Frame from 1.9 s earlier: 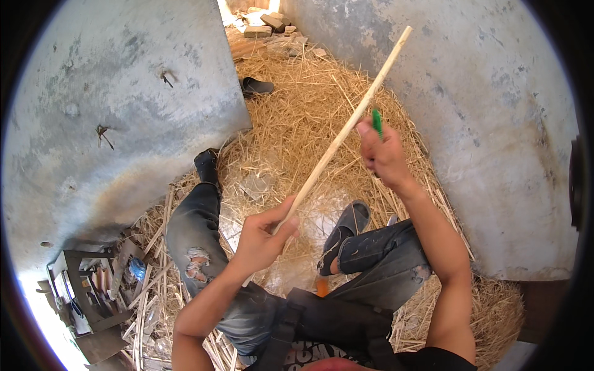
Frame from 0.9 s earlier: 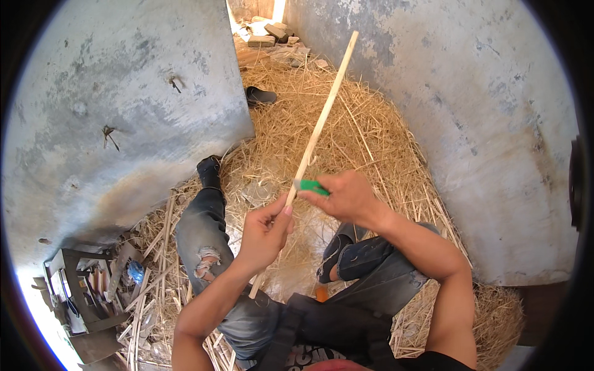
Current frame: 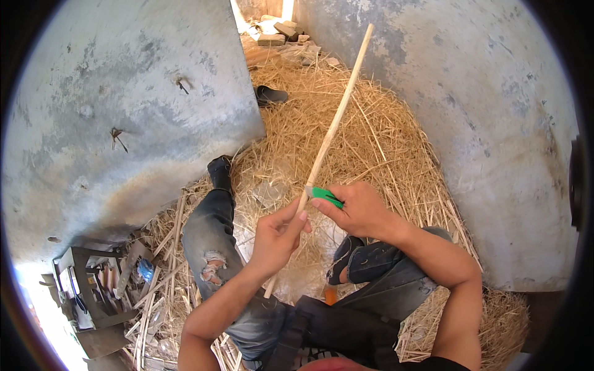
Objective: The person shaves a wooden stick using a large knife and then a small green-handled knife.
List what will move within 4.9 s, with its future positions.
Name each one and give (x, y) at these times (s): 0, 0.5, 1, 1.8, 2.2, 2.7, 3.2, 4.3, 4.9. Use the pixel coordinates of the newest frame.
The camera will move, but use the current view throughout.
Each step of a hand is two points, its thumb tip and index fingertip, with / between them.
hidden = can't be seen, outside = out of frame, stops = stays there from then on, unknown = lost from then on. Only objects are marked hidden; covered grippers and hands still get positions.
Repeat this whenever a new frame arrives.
long wooden stick: (319, 160) (351, 179) (311, 164) (320, 165) (316, 173) (311, 175) (314, 171) (331, 184) (330, 166)
small green-handled knife: (328, 197) (340, 179) (353, 162) (346, 152) (342, 168) (337, 160) (349, 173) (392, 145) (350, 164)
left hand: (304, 215)/(306, 198) (311, 232)/(317, 218) (296, 220)/(300, 203) (308, 208)/(311, 189) (297, 218)/(304, 204) (299, 212)/(304, 197) (297, 218)/(301, 206) (301, 230)/(306, 215) (309, 221)/(316, 203)
right hand: (318, 201)/(337, 201) (386, 116)/(383, 128) (344, 162)/(355, 179) (329, 157)/(351, 158) (326, 176)/(336, 177) (325, 164)/(344, 167) (337, 184)/(356, 176) (386, 131)/(378, 141) (324, 172)/(324, 169)

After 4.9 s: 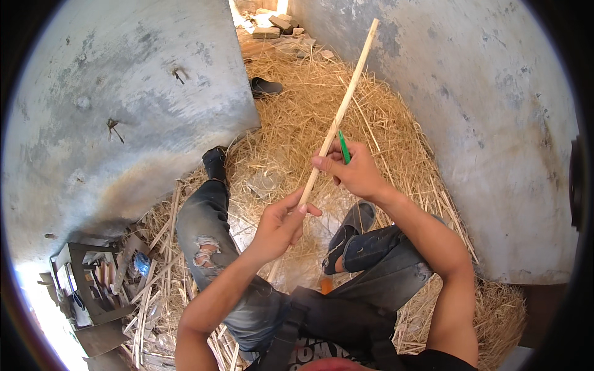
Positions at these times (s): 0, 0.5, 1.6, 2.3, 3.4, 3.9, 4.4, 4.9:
long wooden stick: (324, 151) (321, 147) (320, 153) (310, 160) (330, 165) (315, 162) (309, 142) (312, 155)
small green-handled knife: (344, 149) (323, 188) (359, 129) (370, 148) (388, 126) (453, 120) (339, 154) (319, 174)
left hand: (304, 206)/(310, 188) (297, 203)/(307, 197) (293, 205)/(299, 194) (282, 216)/(289, 201) (289, 220)/(298, 207) (283, 217)/(290, 205) (285, 196)/(294, 190) (290, 206)/(296, 198)
right hand: (319, 157)/(319, 155) (311, 189)/(327, 189) (343, 132)/(359, 145) (351, 160)/(365, 153) (379, 108)/(376, 115) (456, 99)/(452, 95) (331, 153)/(334, 159) (306, 180)/(319, 185)

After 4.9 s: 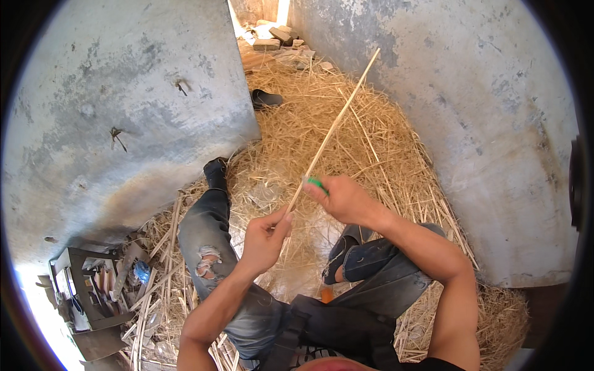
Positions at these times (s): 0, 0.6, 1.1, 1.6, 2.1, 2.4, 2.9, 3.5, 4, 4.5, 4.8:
long wooden stick: (312, 167) (313, 171) (307, 167) (310, 170) (306, 178) (309, 173) (306, 168) (318, 185) (325, 182) (342, 176) (344, 176)
small green-handled knife: (318, 185) (310, 201) (306, 206) (305, 209) (340, 147) (338, 155) (352, 150) (365, 141) (385, 139) (416, 126) (418, 129)
left hand: (291, 217)/(296, 209) (289, 222)/(289, 213) (288, 215)/(287, 203) (290, 220)/(290, 210) (285, 227)/(284, 216) (283, 225)/(285, 213) (278, 226)/(280, 213) (283, 232)/(286, 221) (285, 231)/(292, 226) (291, 231)/(302, 221) (287, 234)/(298, 225)
right hand: (306, 191)/(319, 196) (311, 182)/(321, 184) (295, 208)/(311, 211) (300, 200)/(315, 205) (326, 152)/(339, 167) (331, 151)/(343, 167) (336, 162)/(342, 148) (345, 149)/(348, 151) (372, 125)/(371, 134) (419, 102)/(408, 111) (418, 101)/(406, 108)

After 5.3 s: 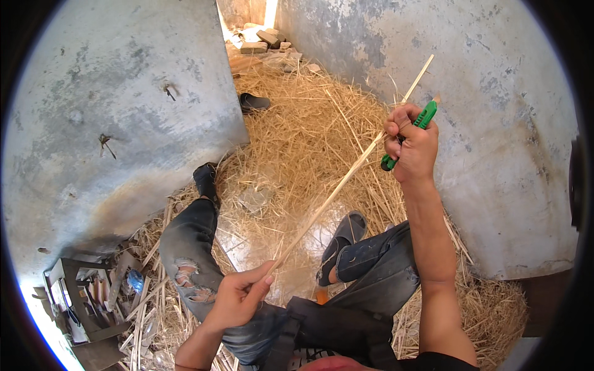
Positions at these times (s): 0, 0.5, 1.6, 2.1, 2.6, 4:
long wooden stick: (338, 188) (263, 214) (297, 174) (286, 179) (272, 179) (286, 192)
small green-handled knife: (410, 134) (432, 104) (343, 148) (323, 167) (334, 155) (326, 157)
left hand: (270, 279)/(276, 262) (246, 298)/(257, 291) (295, 190)/(299, 173) (284, 195)/(287, 175) (279, 188)/(286, 183) (286, 199)/(295, 198)
right hand: (396, 106)/(392, 113) (420, 103)/(430, 95) (336, 156)/(337, 152) (318, 174)/(318, 157) (339, 135)/(323, 130) (315, 159)/(323, 158)

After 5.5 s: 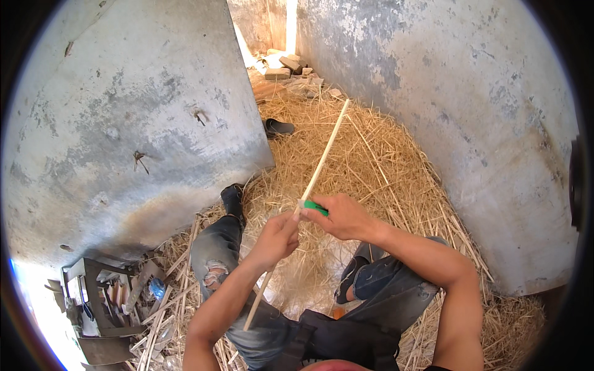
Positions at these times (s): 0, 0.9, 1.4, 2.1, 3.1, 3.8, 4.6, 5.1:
long wooden stick: (297, 213) (288, 220) (293, 221) (291, 228) (289, 230) (291, 237) (291, 229) (305, 236)
small green-handled knife: (316, 208) (321, 199) (323, 195) hidden hidden hidden (323, 208) (322, 213)
left hand: (297, 215)/(308, 221) (284, 230)/(297, 232) (295, 225)/(303, 220) (285, 237)/(298, 235) (286, 241)/(296, 238) (290, 248)/(293, 235) (291, 239)/(297, 227) (298, 247)/(308, 238)
right hand: (308, 209)/(316, 209) (394, 139)/(397, 152) (314, 196)/(323, 201) (386, 154)/(384, 163) (419, 137)/(414, 145) (352, 154)/(355, 163) (314, 210)/(322, 210) (394, 129)/(395, 143)

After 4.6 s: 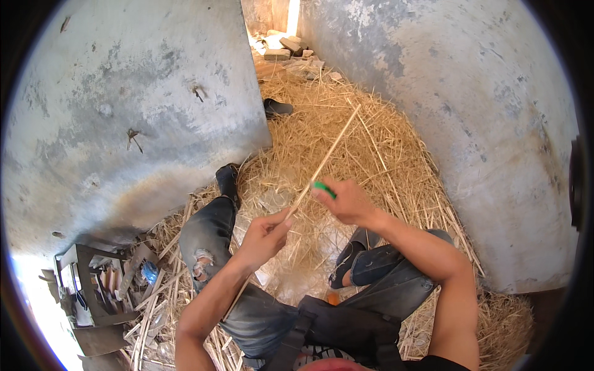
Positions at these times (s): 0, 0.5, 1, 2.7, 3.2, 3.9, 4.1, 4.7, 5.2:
long wooden stick: (292, 211) (307, 218) (299, 204) (296, 216) (287, 223) (299, 253) (306, 258) (318, 273) (328, 266)
small green-handled knife: (326, 190) (325, 195) (323, 200) hidden (366, 143) (342, 266) (352, 241) (373, 257) (346, 269)
left hand: (293, 221)/(299, 208) (299, 230)/(309, 220) (292, 214)/(305, 213) (286, 233)/(297, 224) (281, 235)/(292, 232) (284, 282)/(301, 270) (287, 299)/(305, 290) (315, 277)/(319, 283) (326, 270)/(323, 279)
right hand: (316, 191)/(324, 192) (399, 115)/(398, 129) (313, 198)/(326, 202) (406, 127)/(400, 137) (362, 140)/(366, 147) (327, 267)/(341, 262) (346, 235)/(356, 236) (362, 258)/(367, 268) (334, 270)/(349, 274)

